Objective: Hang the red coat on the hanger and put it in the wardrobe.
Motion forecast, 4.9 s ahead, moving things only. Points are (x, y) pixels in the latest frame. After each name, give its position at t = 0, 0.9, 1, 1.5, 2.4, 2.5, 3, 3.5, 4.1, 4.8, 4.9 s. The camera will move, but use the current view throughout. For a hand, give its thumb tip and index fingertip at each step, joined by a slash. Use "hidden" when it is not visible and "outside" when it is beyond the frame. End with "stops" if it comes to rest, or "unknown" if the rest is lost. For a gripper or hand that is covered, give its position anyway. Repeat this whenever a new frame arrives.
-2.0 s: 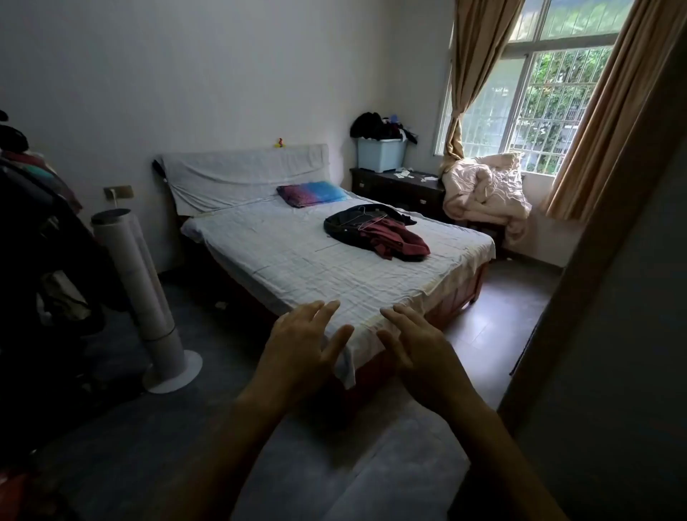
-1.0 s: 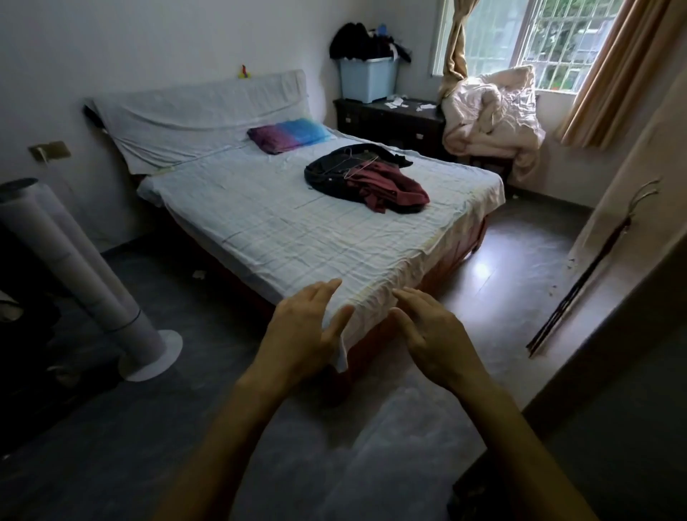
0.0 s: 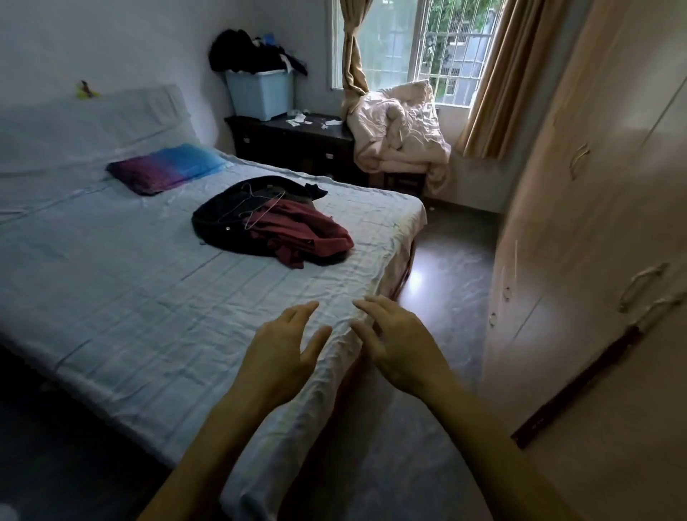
teal hanger: (263, 208) (263, 208) (263, 208) (263, 208) (263, 208) (263, 208) (263, 208) (263, 208) (260, 216) (275, 198) (279, 193)
left hand: (329, 325)/(318, 295) (336, 191)/(329, 186) (343, 187)/(336, 182) (378, 167)/(366, 165) (332, 158)/(319, 160) (329, 159)/(316, 162) (307, 160)/(296, 163) (275, 190)/(266, 193) (270, 213)/(259, 213) (270, 206)/(264, 199) (272, 203)/(264, 195)
right hand: (352, 320)/(354, 295) (346, 196)/(346, 190) (353, 191)/(353, 188) (394, 168)/(390, 167) (342, 158)/(336, 158) (338, 158)/(331, 159) (310, 163)/(304, 165) (276, 188)/(272, 190) (254, 211)/(252, 211) (265, 187)/(273, 190) (269, 180)/(277, 184)

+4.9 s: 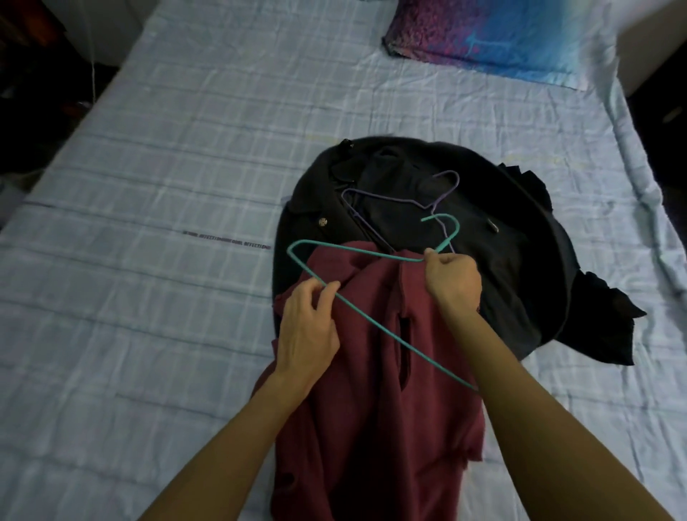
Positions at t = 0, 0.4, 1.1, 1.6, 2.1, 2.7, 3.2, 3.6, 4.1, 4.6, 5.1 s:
red coat: (376, 387) (376, 387) (376, 387) (376, 387) (376, 387) (376, 387) (332, 332) (297, 311) (357, 360) (385, 294) (396, 318)
teal hanger: (413, 295) (447, 306) (483, 351) (473, 388) (453, 391) (449, 433) outside hidden hidden hidden hidden
left hand: (319, 316)/(331, 282) (330, 284)/(305, 268) (354, 386)/(350, 360) (303, 380)/(288, 354) (288, 361)/(295, 366) (264, 372)/(269, 366) (69, 275)/(104, 200) unknown
right hand: (430, 248)/(427, 277) (469, 272)/(466, 295) (518, 312)/(518, 349) (505, 362)/(508, 397) (478, 357)/(483, 391) (478, 406)/(472, 425) (671, 495)/outside unknown

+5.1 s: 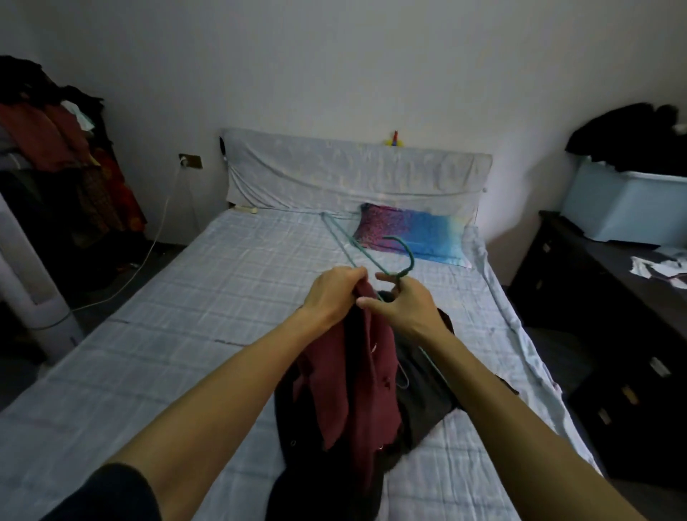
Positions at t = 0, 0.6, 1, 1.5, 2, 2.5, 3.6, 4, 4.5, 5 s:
red coat: (354, 376) (352, 374) (375, 347) (404, 306) (385, 334) (390, 380) (364, 395) (377, 391) (376, 398) (358, 394)
teal hanger: (386, 279) (373, 283) (397, 241) (500, 252) (446, 224) (464, 244) (433, 349) (434, 339) (438, 328) (439, 318)
left hand: (356, 292)/(360, 284) (352, 283)/(360, 254) (356, 319)/(327, 299) (369, 183)/(386, 169) (399, 203)/(413, 201) (355, 340)/(357, 335) (351, 285)/(351, 284) (424, 315)/(422, 303) (415, 316)/(396, 298) (419, 306)/(392, 292)
right hand: (356, 300)/(373, 277) (372, 284)/(371, 278) (400, 254)/(399, 252) (485, 256)/(485, 259) (423, 232)/(433, 226) (464, 251)/(470, 261) (440, 324)/(433, 334) (434, 311)/(423, 323) (432, 300)/(436, 290) (397, 382)/(411, 374)

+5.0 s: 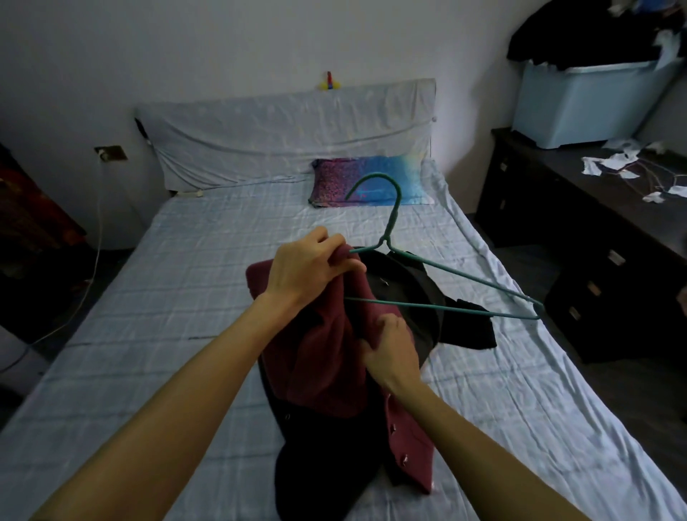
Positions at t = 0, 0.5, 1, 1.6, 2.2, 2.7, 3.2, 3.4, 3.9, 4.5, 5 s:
red coat: (333, 360) (333, 336) (330, 322) (323, 349) (352, 272) (368, 271) (392, 245) (399, 252) (453, 278) (569, 360) outside
teal hanger: (386, 269) (307, 255) (317, 227) (339, 223) (309, 97) (385, 114) (398, 88) (396, 83) (514, 67) (645, 118) hidden
left hand: (362, 261)/(332, 252) (285, 249)/(266, 225) (257, 213)/(256, 192) (274, 212)/(283, 198) (257, 84)/(245, 56) (331, 124)/(344, 62) (332, 95)/(318, 83) (333, 79)/(317, 86) outside (586, 111)/(527, 118) outside
right hand: (363, 341)/(377, 329) (449, 279)/(437, 268) (471, 211)/(457, 201) (379, 211)/(389, 220) (411, 80)/(440, 35) (461, 146)/(448, 152) (500, 92)/(475, 81) (455, 116)/(467, 71) (591, 45)/(593, 26) outside unknown

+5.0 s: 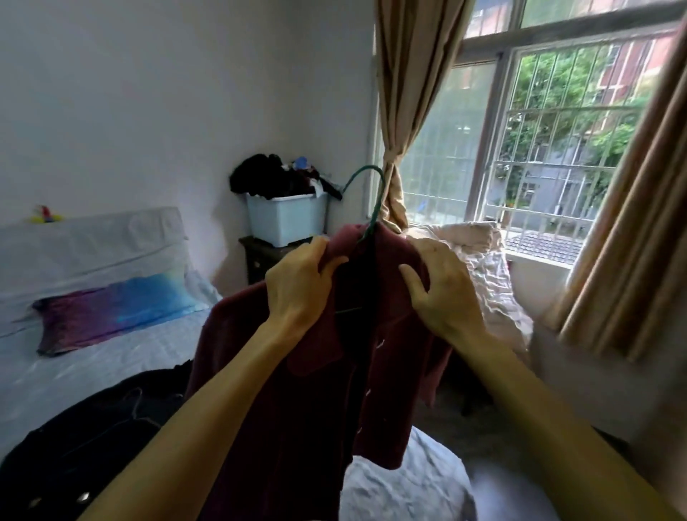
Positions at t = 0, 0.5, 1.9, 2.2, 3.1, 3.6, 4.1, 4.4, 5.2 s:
red coat: (333, 376) (505, 417) (622, 332) (646, 328) (650, 305) (681, 304) (659, 291) (625, 280) (592, 294)
teal hanger: (365, 258) (530, 286) (671, 301) outside outside outside outside (677, 276) (652, 281)
left hand: (342, 253)/(330, 251) (512, 276)/(493, 267) (652, 293)/(641, 289) (676, 295)/(664, 292) (686, 300)/(679, 299) outside outside/(685, 279) (671, 273)/(673, 273) (650, 279)/(668, 276)
right hand: (403, 265)/(409, 240) (563, 296)/(573, 266) outside outside outside outside outside outside (636, 356)/(646, 349)

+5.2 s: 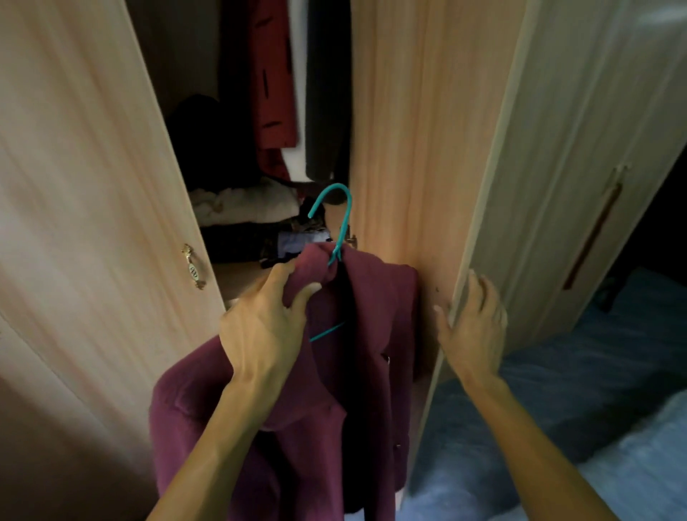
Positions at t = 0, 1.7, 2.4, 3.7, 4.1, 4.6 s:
red coat: (322, 392) (287, 207) (283, 264) (194, 36) outside outside
teal hanger: (333, 279) (288, 144) (231, 157) outside outside outside
right wooden wardrobe door: (440, 204) (426, 66) stops
left wooden wardrobe door: (97, 215) outside outside outside hidden hidden
left hand: (319, 285)/(294, 270) (203, 161)/(175, 142) (91, 225)/(72, 196) outside outside outside
right hand: (439, 305)/(474, 275) (328, 169)/(334, 157) (278, 147)/(290, 146) outside outside outside

